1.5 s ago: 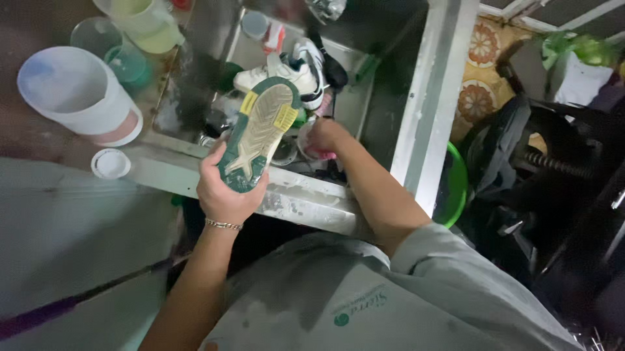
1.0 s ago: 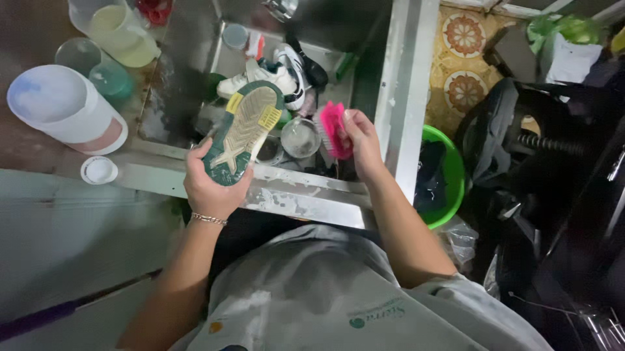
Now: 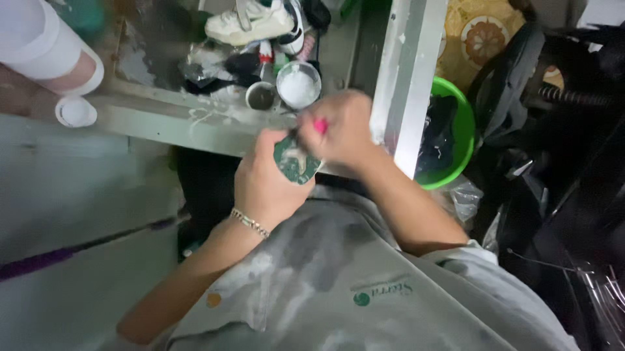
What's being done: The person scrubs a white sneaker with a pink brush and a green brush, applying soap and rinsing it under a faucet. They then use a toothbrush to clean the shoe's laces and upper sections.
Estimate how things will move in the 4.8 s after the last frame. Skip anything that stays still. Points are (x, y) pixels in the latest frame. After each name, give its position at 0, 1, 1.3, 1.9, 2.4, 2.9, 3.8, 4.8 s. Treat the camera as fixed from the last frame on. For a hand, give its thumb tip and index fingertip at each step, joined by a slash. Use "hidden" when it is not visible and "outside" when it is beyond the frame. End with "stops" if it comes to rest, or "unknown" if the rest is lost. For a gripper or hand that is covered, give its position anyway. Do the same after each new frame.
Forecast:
white sneaker with green sole: (297, 156) (314, 153) (300, 157) (302, 149) (293, 170) (286, 178) (289, 163) (292, 168)
pink scrub brush: (317, 128) (343, 116) (325, 148) (301, 175) (327, 108) (308, 132) (327, 119) (314, 137)
left hand: (307, 173)/(282, 136) (309, 183)/(294, 141) (302, 183)/(285, 144) (294, 188)/(280, 158) (286, 197)/(268, 173) (282, 200)/(265, 176) (286, 193)/(261, 165) (289, 184)/(272, 152)
right hand: (300, 116)/(320, 133) (338, 108)/(354, 126) (314, 138)/(329, 157) (286, 182)/(311, 203) (317, 102)/(334, 115) (285, 125)/(307, 138) (315, 116)/(335, 130) (307, 129)/(323, 143)

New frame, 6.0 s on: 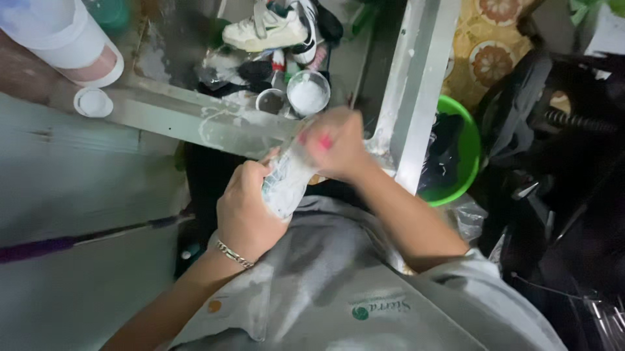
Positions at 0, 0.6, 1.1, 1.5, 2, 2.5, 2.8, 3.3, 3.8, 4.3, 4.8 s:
white sneaker with green sole: (291, 172) (287, 175) (296, 163) (291, 168) (294, 169) (289, 171) (287, 174) (257, 102) (262, 109) (284, 124) (283, 121)
pink scrub brush: (317, 140) (305, 158) (334, 118) (309, 159) (321, 155) (301, 170) (300, 159) (310, 79) (318, 66) (304, 120) (302, 118)
left hand: (286, 193)/(269, 174) (283, 195)/(264, 173) (286, 193)/(265, 169) (294, 190)/(272, 165) (286, 196)/(270, 164) (299, 192)/(274, 167) (292, 192)/(267, 169) (249, 133)/(256, 137) (276, 164)/(263, 134) (295, 162)/(275, 85) (305, 166)/(267, 79)
right hand: (301, 136)/(316, 148) (285, 154)/(303, 165) (328, 112)/(345, 126) (291, 152)/(311, 166) (310, 154)/(328, 167) (278, 171)/(303, 182) (287, 159)/(313, 163) (313, 64)/(314, 84) (309, 54)/(321, 71) (296, 114)/(312, 135) (296, 112)/(312, 133)

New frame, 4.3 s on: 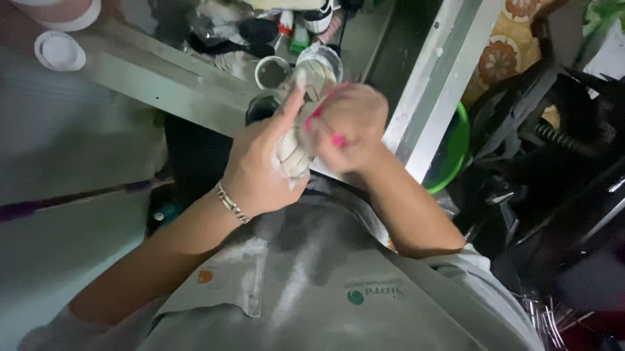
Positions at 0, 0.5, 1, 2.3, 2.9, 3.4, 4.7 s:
white sneaker with green sole: (298, 122) (297, 118) (303, 122) (296, 143) (288, 141) (275, 135) (281, 119)
pink scrub brush: (322, 125) (320, 121) (340, 103) (328, 131) (337, 112) (308, 132) (358, 99)
left hand: (301, 162)/(297, 79) (310, 168)/(288, 70) (307, 175)/(286, 76) (288, 191)/(287, 104) (276, 192)/(274, 102) (255, 175)/(272, 93) (262, 168)/(264, 97)
right hand: (316, 118)/(327, 141) (315, 114)/(327, 139) (340, 87)/(341, 109) (318, 133)/(340, 156) (337, 106)/(334, 126) (299, 139)/(325, 158) (359, 74)/(366, 114)

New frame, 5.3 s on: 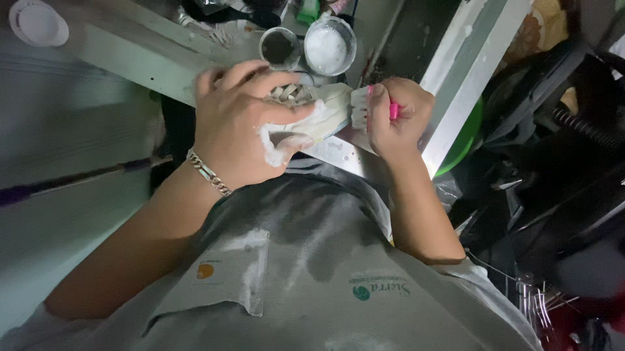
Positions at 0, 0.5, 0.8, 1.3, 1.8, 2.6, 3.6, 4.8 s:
white sneaker with green sole: (303, 112) (298, 106) (299, 104) (309, 113) (311, 114) (311, 120) (344, 100) (323, 57)
pink scrub brush: (376, 107) (333, 119) (330, 118) (368, 94) (367, 92) (383, 25) (406, 104) (347, 126)
left hand: (302, 143)/(309, 115) (299, 122)/(305, 107) (301, 130)/(307, 107) (298, 140)/(307, 109) (300, 129)/(309, 110) (298, 134)/(307, 119) (357, 124)/(373, 89) (349, 92)/(341, 87)
right hand: (380, 83)/(386, 118) (307, 127)/(291, 139) (308, 137)/(320, 161) (362, 79)/(371, 103) (355, 78)/(369, 99) (383, 13)/(384, 39) (401, 83)/(408, 99) (373, 104)/(384, 121)

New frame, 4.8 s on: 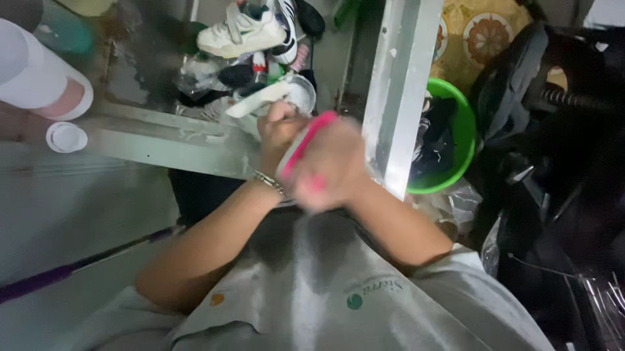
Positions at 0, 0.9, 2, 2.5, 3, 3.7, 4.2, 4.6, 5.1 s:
white sneaker with green sole: (278, 107) (289, 133) (278, 135) (265, 139) (261, 165) (256, 168) (257, 167) (264, 162) (254, 165)
pink scrub brush: (307, 154) (330, 131) (301, 167) (300, 146) (296, 131) (287, 139) (283, 143) (299, 104) (293, 133)
left hand: (308, 128)/(300, 126) (307, 160)/(316, 143) (296, 162)/(287, 152) (281, 164)/(275, 157) (265, 189)/(254, 182) (247, 206)/(237, 200) (253, 206)/(236, 222) (262, 212)/(247, 206) (258, 198)/(239, 202)
right hand: (321, 130)/(338, 142) (324, 121)/(340, 141) (285, 173)/(300, 185) (283, 166)/(298, 176) (287, 129)/(307, 141) (271, 142)/(289, 147) (268, 143)/(289, 144) (292, 98)/(316, 109) (271, 139)/(291, 144)

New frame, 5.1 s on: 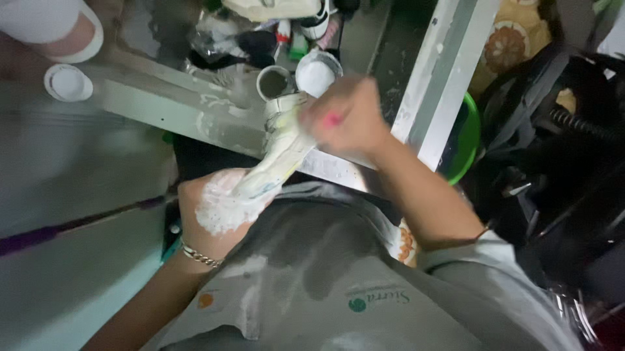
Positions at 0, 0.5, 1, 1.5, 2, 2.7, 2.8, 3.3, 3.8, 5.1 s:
white sneaker with green sole: (281, 148) (270, 148) (261, 125) (267, 116) (274, 115) (284, 133) (286, 130) (285, 98) (303, 100) (321, 120)
pink scrub brush: (325, 119) (369, 68) (308, 103) (322, 70) (327, 52) (335, 79) (338, 80) (356, 91) (300, 129) (394, 87)
left hand: (281, 185)/(260, 186) (225, 200)/(245, 166) (270, 142)/(253, 98) (224, 135)/(240, 114) (241, 161)/(254, 146) (283, 160)/(281, 147) (294, 162)/(287, 138) (280, 113)/(275, 127) (223, 92)/(253, 79) (313, 151)/(325, 136)
right hand: (302, 122)/(320, 130) (362, 56)/(383, 83) (299, 113)/(315, 118) (316, 69)/(318, 85) (332, 36)/(331, 59) (318, 102)/(327, 86) (323, 99)/(328, 82) (341, 107)/(349, 103) (291, 126)/(295, 145) (382, 80)/(390, 106)

